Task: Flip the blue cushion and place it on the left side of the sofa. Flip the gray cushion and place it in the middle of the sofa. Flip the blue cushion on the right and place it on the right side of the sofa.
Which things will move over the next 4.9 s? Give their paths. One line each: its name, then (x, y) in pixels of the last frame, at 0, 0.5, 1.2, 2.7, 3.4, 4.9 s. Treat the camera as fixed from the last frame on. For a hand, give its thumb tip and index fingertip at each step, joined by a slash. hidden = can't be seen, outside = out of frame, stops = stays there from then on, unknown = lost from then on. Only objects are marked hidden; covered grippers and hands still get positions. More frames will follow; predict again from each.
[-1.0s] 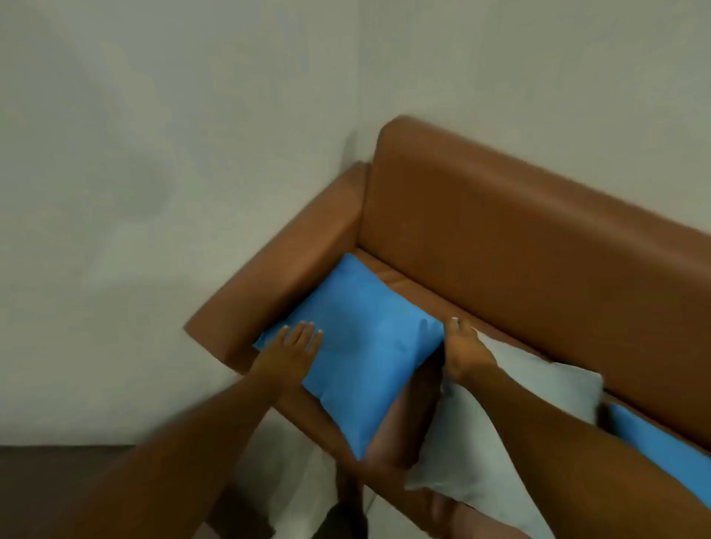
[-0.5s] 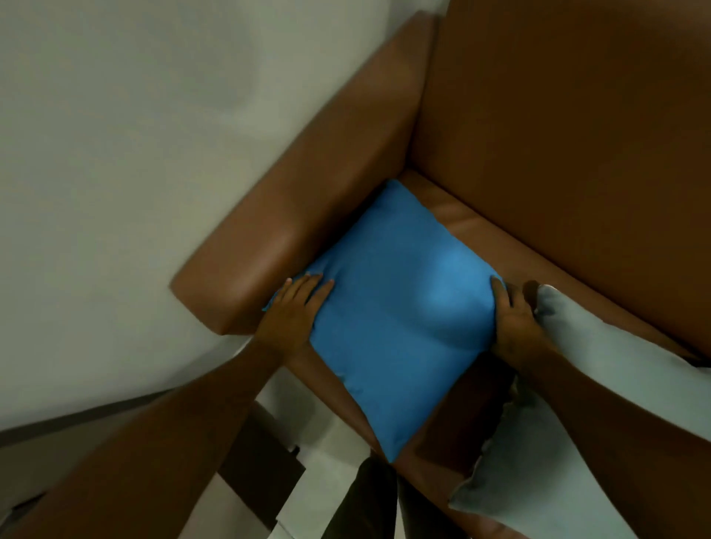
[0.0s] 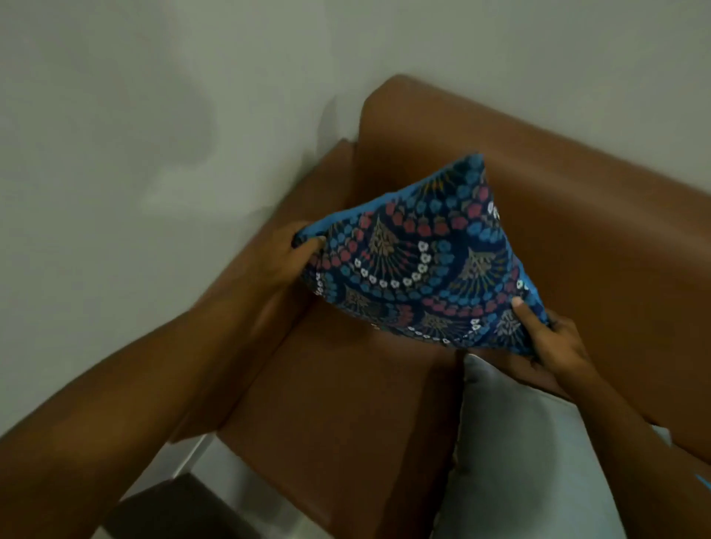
blue fan-patterned cushion: (417, 267) (419, 254) (381, 253) stops
gray and cream floral cushion: (533, 461) (533, 461) (533, 461) (580, 422) (639, 395) outside
left hand: (322, 242)/(330, 235) (338, 250)/(340, 233) (408, 468)/(402, 462) (512, 422)/(500, 377) (535, 384)/(521, 368) outside
right hand: (517, 300)/(511, 310) (527, 306)/(531, 295) (654, 482)/(644, 427) (690, 506)/(707, 457) outside outside

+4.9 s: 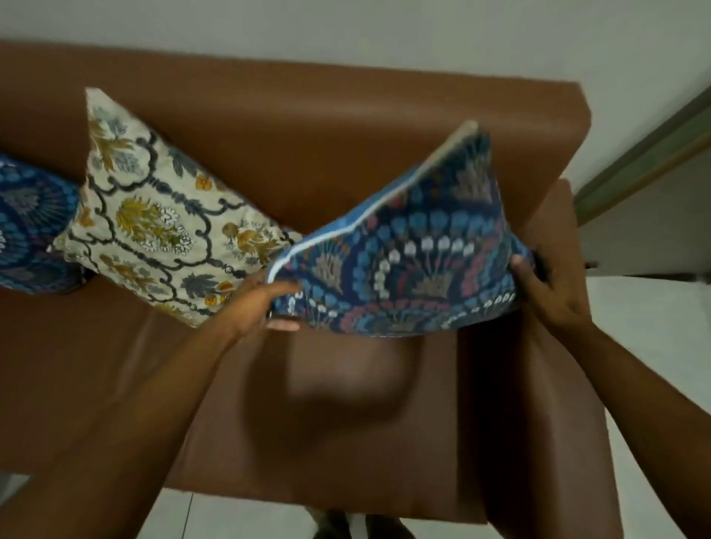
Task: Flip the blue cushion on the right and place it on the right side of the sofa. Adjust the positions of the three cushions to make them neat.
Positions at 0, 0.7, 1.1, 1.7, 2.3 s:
gray and cream floral cushion: (161, 222) (161, 222) (161, 222) (158, 206) (89, 205)
blue fan-patterned cushion: (411, 256) (429, 242) (455, 257) stops
left hand: (302, 284)/(301, 269) (329, 261)/(317, 255) (178, 279)/(201, 286) (168, 252)/(190, 254) (51, 270)/(87, 279)
right hand: (512, 258)/(507, 243) (500, 276)/(544, 249) (262, 263)/(281, 214) (222, 232)/(245, 185) (83, 238)/(87, 192)

